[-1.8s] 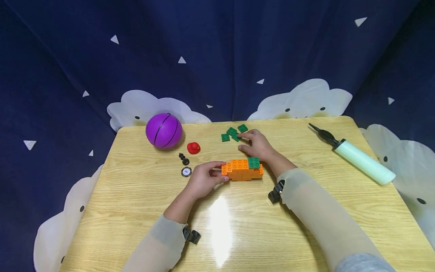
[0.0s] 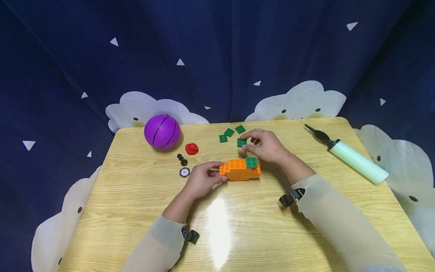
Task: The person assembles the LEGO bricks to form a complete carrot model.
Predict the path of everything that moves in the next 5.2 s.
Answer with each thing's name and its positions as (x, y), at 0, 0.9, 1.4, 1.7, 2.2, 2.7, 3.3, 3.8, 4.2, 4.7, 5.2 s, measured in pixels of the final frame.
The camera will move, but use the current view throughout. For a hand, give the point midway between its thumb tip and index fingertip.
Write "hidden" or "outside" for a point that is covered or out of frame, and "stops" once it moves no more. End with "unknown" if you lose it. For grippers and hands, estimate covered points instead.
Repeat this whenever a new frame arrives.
green square LEGO plate: (242, 142) (240, 153) (239, 161) stops
right hand: (243, 143) (242, 154) (240, 161) (241, 163) (241, 164) (241, 164) (241, 164) (242, 159) (243, 148) (241, 140) (242, 134)

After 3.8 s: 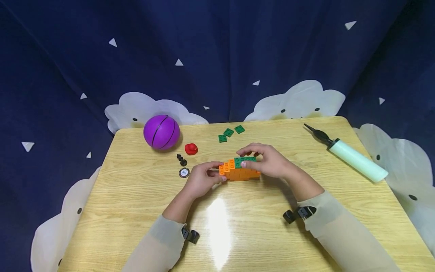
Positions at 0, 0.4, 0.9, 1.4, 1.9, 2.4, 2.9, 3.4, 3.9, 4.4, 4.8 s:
green square LEGO plate: (240, 129) (240, 129) (240, 129) (240, 129) (239, 129) (239, 131) (242, 138) (245, 141) (244, 140) (238, 144) (233, 150)
right hand: (241, 159) (242, 148) (240, 140) (242, 134) (241, 134) (240, 136) (244, 140) (246, 140) (245, 140) (239, 145) (235, 151)

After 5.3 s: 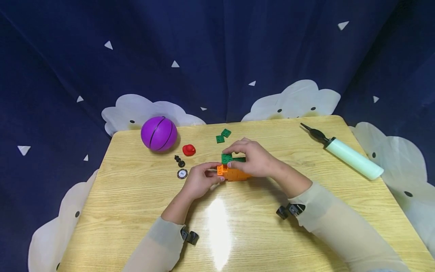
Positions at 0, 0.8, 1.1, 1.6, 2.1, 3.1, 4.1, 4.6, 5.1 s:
green square LEGO plate: (220, 139) (220, 139) (220, 139) (220, 139) (220, 139) (220, 139) (220, 139) (223, 142) (230, 147)
right hand: (228, 159) (227, 163) (228, 164) (229, 164) (230, 156) (231, 138) (225, 143) (227, 145) (234, 149)

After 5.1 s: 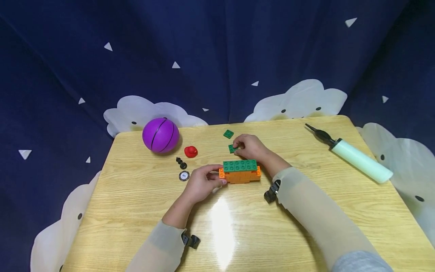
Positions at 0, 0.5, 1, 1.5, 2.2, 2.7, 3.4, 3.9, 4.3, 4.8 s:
green square LEGO plate: (232, 149) (237, 148) (241, 147) (246, 146) (255, 149) (257, 160) (257, 163) stops
right hand: (236, 150) (241, 150) (243, 148) (246, 146) (254, 148) (256, 158) (256, 163) (256, 163) (256, 164) (264, 177)

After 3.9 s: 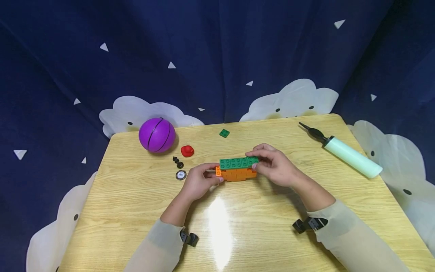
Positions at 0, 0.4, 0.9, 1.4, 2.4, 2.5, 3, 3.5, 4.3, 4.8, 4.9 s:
green square LEGO plate: (224, 133) (224, 133) (224, 133) (224, 133) (224, 133) (224, 133) (225, 133) (224, 133) (224, 139) (220, 142) (219, 141)
left hand: (223, 172) (224, 172) (226, 172) (221, 172) (224, 146) (225, 144) (228, 137) (229, 136) (227, 141) (223, 142) (222, 142)
right hand: (251, 161) (252, 161) (259, 174) stops

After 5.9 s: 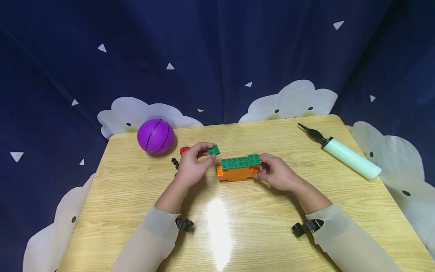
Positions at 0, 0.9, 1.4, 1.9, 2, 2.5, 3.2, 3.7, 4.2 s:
orange LEGO carrot model: (239, 169) (236, 169) (235, 170) (235, 170) (235, 170) (235, 170) (234, 170) (231, 170) (229, 171)
green square LEGO plate: (238, 162) (235, 163) (234, 163) (235, 163) (234, 163) (235, 163) (233, 163) (231, 163) (229, 157)
green square LEGO plate: (227, 164) (226, 163) (226, 164) (226, 164) (226, 164) (226, 164) (225, 164) (222, 164) (220, 158)
green square LEGO plate: (254, 159) (252, 160) (250, 160) (251, 160) (251, 160) (251, 159) (250, 160) (247, 160) (244, 153)
green square LEGO plate: (213, 150) (217, 164) (217, 164) (217, 163) (217, 164) (217, 163) (216, 163) (214, 163) (213, 156)
left hand: (216, 151) (220, 165) (220, 166) (223, 164) (223, 164) (223, 165) (218, 167) (217, 172) (216, 172)
right hand: (259, 173) (256, 174) (254, 174) (255, 174) (255, 174) (255, 174) (254, 174) (251, 174) (247, 171)

